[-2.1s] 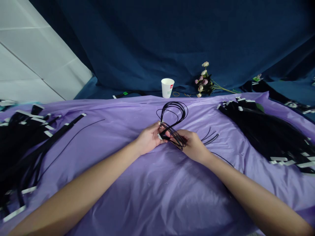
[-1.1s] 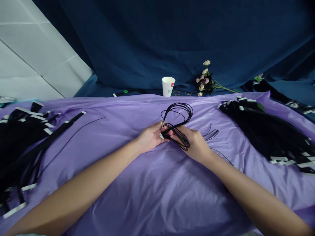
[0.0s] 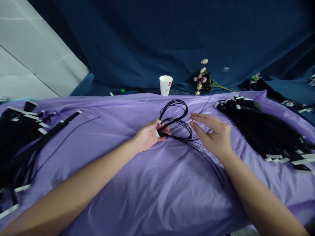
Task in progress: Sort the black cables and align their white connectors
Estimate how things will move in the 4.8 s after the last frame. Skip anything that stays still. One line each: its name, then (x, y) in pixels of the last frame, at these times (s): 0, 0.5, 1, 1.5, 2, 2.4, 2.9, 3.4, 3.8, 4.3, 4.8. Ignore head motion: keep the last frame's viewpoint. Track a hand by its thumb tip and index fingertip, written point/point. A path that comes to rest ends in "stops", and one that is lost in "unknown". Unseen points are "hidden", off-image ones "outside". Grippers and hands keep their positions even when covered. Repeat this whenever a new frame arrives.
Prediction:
black wire harness with white connectors: (175, 122) (178, 124) (181, 131) (182, 131) (182, 133) (182, 132) (182, 132) (181, 133) (180, 134) (180, 135) (179, 132)
left hand: (160, 120)/(163, 125) (163, 121)/(165, 125) (168, 124)/(168, 129) (170, 125)/(169, 130) (171, 126)/(171, 132) (170, 125)/(171, 132) (170, 125)/(171, 132) (169, 124)/(170, 132) (170, 126)/(170, 133) (171, 128)/(172, 135) (169, 126)/(170, 131)
right hand: (192, 125)/(189, 119) (206, 117)/(213, 111) (207, 118)/(231, 99) (206, 133)/(201, 131) (190, 127)/(189, 129) (189, 127)/(188, 130) (188, 129)/(187, 131) (187, 130)/(186, 132) (186, 130)/(184, 132) (181, 132)/(177, 133) (186, 127)/(184, 121)

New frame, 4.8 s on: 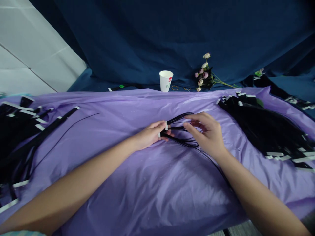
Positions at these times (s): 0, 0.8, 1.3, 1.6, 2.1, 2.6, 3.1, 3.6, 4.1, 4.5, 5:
left hand: (169, 122)/(169, 128) (165, 119)/(165, 125) (165, 119)/(166, 125) (166, 121)/(167, 127) (167, 120)/(168, 126) (171, 123)/(170, 129) (171, 125)/(170, 131) (173, 128)/(171, 134) (173, 128)/(170, 134) (174, 129)/(172, 135) (175, 130)/(173, 136)
right hand: (186, 124)/(184, 118) (176, 136)/(176, 139) (200, 116)/(195, 119) (219, 108)/(208, 104) (216, 114)/(214, 111) (189, 127)/(190, 130) (188, 129)/(189, 133) (185, 127)/(183, 127) (183, 129)/(180, 131) (180, 130)/(178, 132) (179, 130)/(177, 134)

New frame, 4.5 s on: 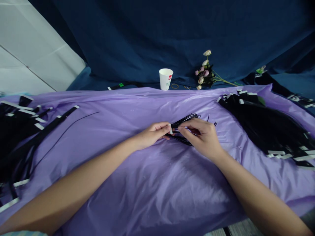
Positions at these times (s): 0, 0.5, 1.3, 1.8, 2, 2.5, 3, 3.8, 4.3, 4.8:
left hand: (174, 127)/(172, 134) (175, 129)/(173, 135) (175, 128)/(175, 134) (173, 126)/(171, 130) (169, 120)/(169, 125) (165, 120)/(166, 123) (167, 123)/(167, 125) stops
right hand: (180, 128)/(177, 131) (178, 129)/(176, 132) (179, 131)/(175, 134) (179, 129)/(177, 128) (188, 121)/(188, 118) (180, 131)/(181, 135) (172, 130)/(169, 132) (169, 132)/(168, 135) (168, 132)/(167, 137) (169, 128)/(167, 133)

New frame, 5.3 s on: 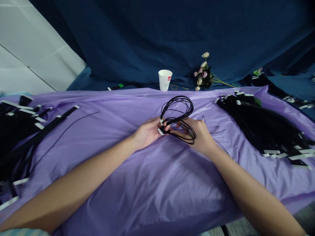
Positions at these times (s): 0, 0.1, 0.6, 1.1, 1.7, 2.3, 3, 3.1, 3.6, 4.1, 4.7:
black wire harness with white connectors: (178, 121) (177, 119) (175, 120) (176, 118) (178, 120) (177, 120) (183, 130) stops
left hand: (161, 120)/(162, 123) (160, 119)/(161, 122) (160, 119)/(160, 123) (159, 118)/(161, 121) (161, 118)/(163, 123) (163, 117)/(164, 120) (171, 124)/(171, 132) stops
right hand: (172, 132)/(177, 129) (175, 131)/(180, 128) (194, 118)/(195, 117) (208, 107)/(204, 101) (209, 109)/(208, 102) (220, 107)/(227, 96) (187, 127)/(184, 127) (188, 127)/(185, 127) (185, 128)/(182, 128) (183, 128)/(180, 128) (182, 128)/(178, 129)

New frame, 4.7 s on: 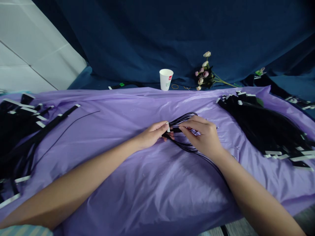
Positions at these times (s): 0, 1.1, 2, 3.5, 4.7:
black wire harness with white connectors: (182, 130) (183, 128) (181, 123) (178, 118) (179, 118)
left hand: (172, 124)/(172, 132) (170, 122)/(171, 128) (167, 120)/(167, 125) (164, 118)/(168, 122) (164, 118)/(167, 123)
right hand: (183, 128)/(178, 129) (195, 114)/(197, 116) (174, 133)/(174, 133) (171, 127)/(170, 129) (172, 129)/(171, 131)

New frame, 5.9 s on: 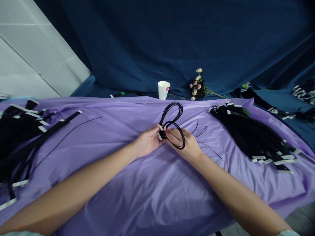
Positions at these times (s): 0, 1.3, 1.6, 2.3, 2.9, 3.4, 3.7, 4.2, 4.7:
black wire harness with white connectors: (172, 125) (179, 127) (179, 129) (177, 128) (176, 126) (175, 125) (176, 127) (179, 132) (181, 135)
left hand: (160, 125)/(163, 129) (164, 129)/(166, 134) (164, 131)/(166, 136) (161, 130)/(163, 135) (161, 130)/(163, 135) (160, 128)/(162, 133) (160, 129)/(164, 132) (164, 131)/(166, 135) (166, 133)/(168, 136)
right hand: (167, 137)/(164, 137) (168, 135)/(167, 138) (169, 136)/(166, 141) (168, 139)/(176, 145) (175, 133)/(182, 141) (211, 115)/(205, 113) (224, 114)/(216, 111) (228, 108)/(221, 111) (221, 112)/(219, 112)

